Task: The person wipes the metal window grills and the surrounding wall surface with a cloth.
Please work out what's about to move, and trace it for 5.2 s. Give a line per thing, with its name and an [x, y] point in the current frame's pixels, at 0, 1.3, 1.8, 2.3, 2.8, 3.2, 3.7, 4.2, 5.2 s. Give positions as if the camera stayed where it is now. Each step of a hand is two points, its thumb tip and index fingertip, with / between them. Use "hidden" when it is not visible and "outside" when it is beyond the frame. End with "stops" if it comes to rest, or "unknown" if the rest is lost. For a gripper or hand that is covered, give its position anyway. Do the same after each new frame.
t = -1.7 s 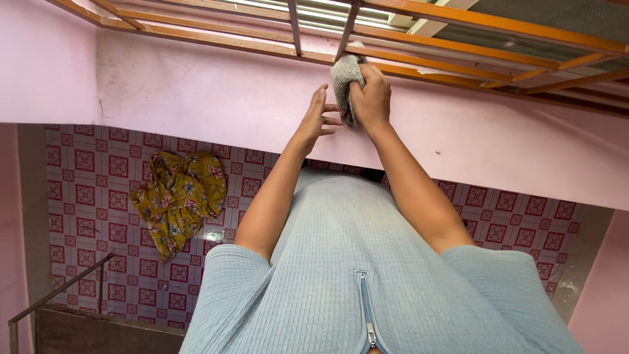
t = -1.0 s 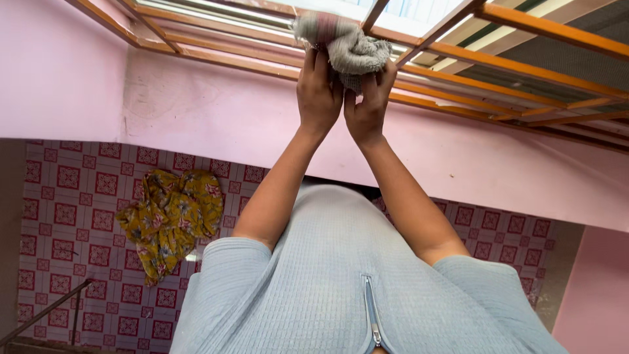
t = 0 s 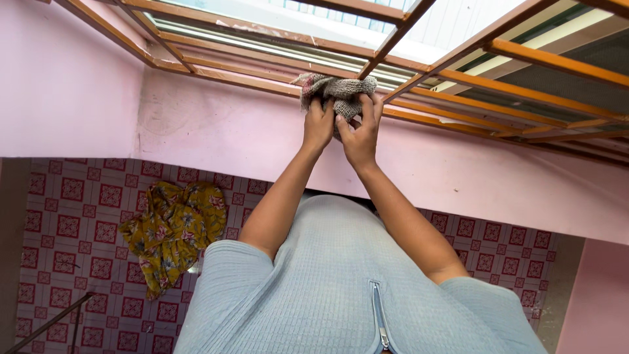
grey knitted cleaning cloth: [340, 93] [314, 112] [395, 89] [404, 90] [398, 57] [387, 113] [402, 85] [414, 79] [412, 91]
left hand: [331, 96]/[326, 94] [306, 93]/[312, 73] [381, 104]/[391, 88] [394, 106]/[407, 89] [390, 88]/[416, 52] [382, 119]/[383, 93] [389, 102]/[376, 73] [400, 104]/[412, 83] [410, 129]/[414, 95]
right hand: [339, 118]/[358, 95] [314, 126]/[322, 105] [398, 133]/[437, 110] [404, 120]/[428, 92] [399, 97]/[421, 58] [400, 127]/[406, 109] [401, 118]/[420, 91] [412, 98]/[432, 80] [409, 107]/[435, 86]

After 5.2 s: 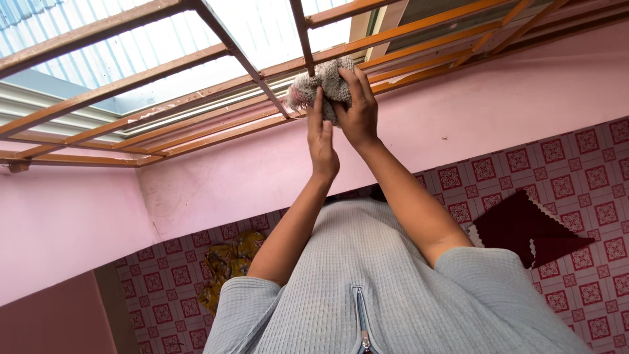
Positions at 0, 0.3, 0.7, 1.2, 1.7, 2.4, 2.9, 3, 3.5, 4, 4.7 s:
grey knitted cleaning cloth: [322, 87] [429, 64] [392, 53] [487, 23] [402, 13] outside outside outside outside outside outside
left hand: [330, 121]/[322, 91] [394, 119]/[395, 103] [404, 87]/[400, 68] [417, 77]/[396, 24] [343, 27]/outside [306, 23]/[312, 20] [325, 1]/[328, 0] [335, 3]/[336, 1] outside outside outside
right hand: [337, 98]/[343, 71] [442, 68]/[460, 50] [356, 85]/[372, 47] [463, 52]/[488, 22] [365, 46]/[386, 1] outside outside outside outside outside outside

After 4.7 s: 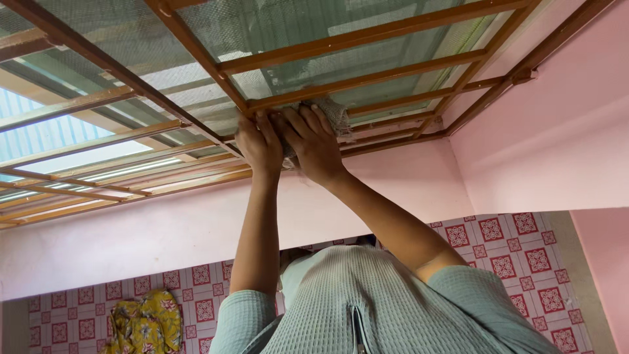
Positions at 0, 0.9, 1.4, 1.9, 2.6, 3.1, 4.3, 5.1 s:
grey knitted cleaning cloth: [316, 123] [326, 125] [362, 118] [411, 118] [291, 122] [295, 116] [475, 94] outside
left hand: [260, 110]/[257, 98] [269, 110]/[258, 113] [267, 108]/[253, 118] [259, 118]/[246, 119] [246, 126]/[266, 115] [258, 125]/[254, 106] [376, 125]/[350, 110] [440, 127]/[433, 103]
right hand: [288, 142]/[278, 117] [301, 143]/[303, 112] [325, 126]/[330, 106] [414, 110]/[439, 88] [272, 128]/[263, 98] [255, 135]/[257, 100] [435, 100]/[460, 70] outside

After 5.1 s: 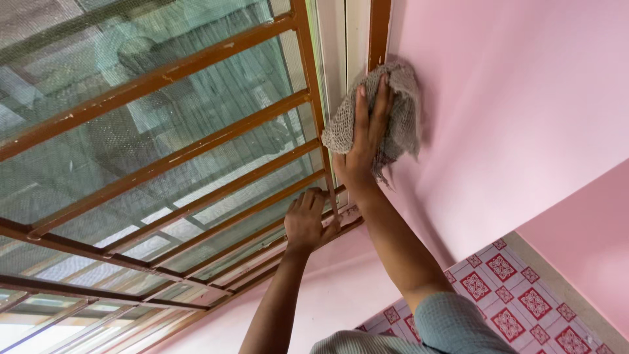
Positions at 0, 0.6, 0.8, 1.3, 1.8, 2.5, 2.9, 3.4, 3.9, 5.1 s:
grey knitted cleaning cloth: [378, 118] [388, 127] [369, 131] [374, 99] [371, 124] [366, 141] [362, 159] [249, 171] [191, 196] [172, 271]
left hand: [339, 217]/[326, 199] [343, 226]/[329, 204] [341, 225]/[328, 203] [340, 223]/[326, 203] [340, 222]/[328, 202] [336, 223]/[325, 204] [342, 224]/[326, 201] [341, 236]/[338, 210] [113, 277]/[62, 270] [139, 308]/[142, 279]
right hand: [334, 118]/[364, 89] [359, 127]/[403, 121] [337, 138]/[370, 111] [351, 118]/[376, 68] [351, 127]/[393, 90] [346, 141]/[380, 103] [334, 178]/[370, 135] [213, 198]/[213, 151] [164, 190]/[205, 150] [153, 299]/[146, 268]

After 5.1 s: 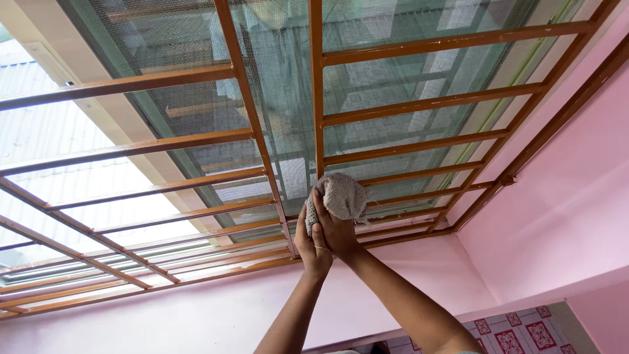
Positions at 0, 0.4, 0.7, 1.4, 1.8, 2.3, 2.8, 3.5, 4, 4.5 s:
grey knitted cleaning cloth: [338, 200] [347, 201] [346, 208] [388, 201] [366, 206] [384, 269] [438, 208] [407, 210] [442, 205] [384, 216]
left hand: [312, 220]/[308, 198] [313, 214]/[307, 199] [329, 220]/[319, 197] [336, 198]/[321, 192] [348, 235]/[322, 206] [369, 267]/[373, 262] [384, 236]/[380, 235] [407, 218]/[398, 203] [452, 214]/[434, 191] [385, 229]/[367, 211]
right hand: [312, 219]/[314, 190] [318, 214]/[322, 188] [320, 225]/[328, 200] [354, 207]/[375, 189] [355, 226]/[359, 206] [394, 248]/[393, 244] [426, 218]/[426, 203] [384, 231]/[383, 208] [409, 217]/[426, 195] [363, 223]/[360, 212]

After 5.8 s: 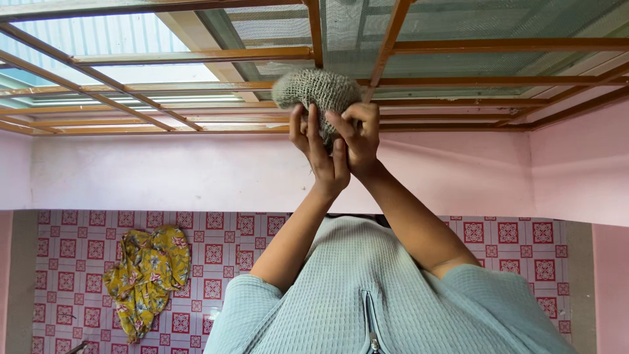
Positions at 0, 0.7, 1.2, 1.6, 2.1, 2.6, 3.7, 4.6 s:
grey knitted cleaning cloth: [319, 95] [306, 124] [346, 104] [356, 130] [387, 104] [445, 113] [511, 105] [545, 105]
left hand: [336, 141]/[313, 112] [327, 146]/[320, 130] [358, 129]/[340, 101] [363, 144]/[348, 123] [394, 125]/[393, 109] [442, 139]/[449, 126] [475, 119]/[452, 94] [546, 123]/[537, 76]
right hand: [330, 129]/[329, 116] [335, 118]/[323, 117] [347, 118]/[344, 101] [357, 142]/[354, 125] [397, 126]/[399, 108] [443, 135]/[448, 126] [482, 109]/[515, 97] [524, 109]/[562, 92]

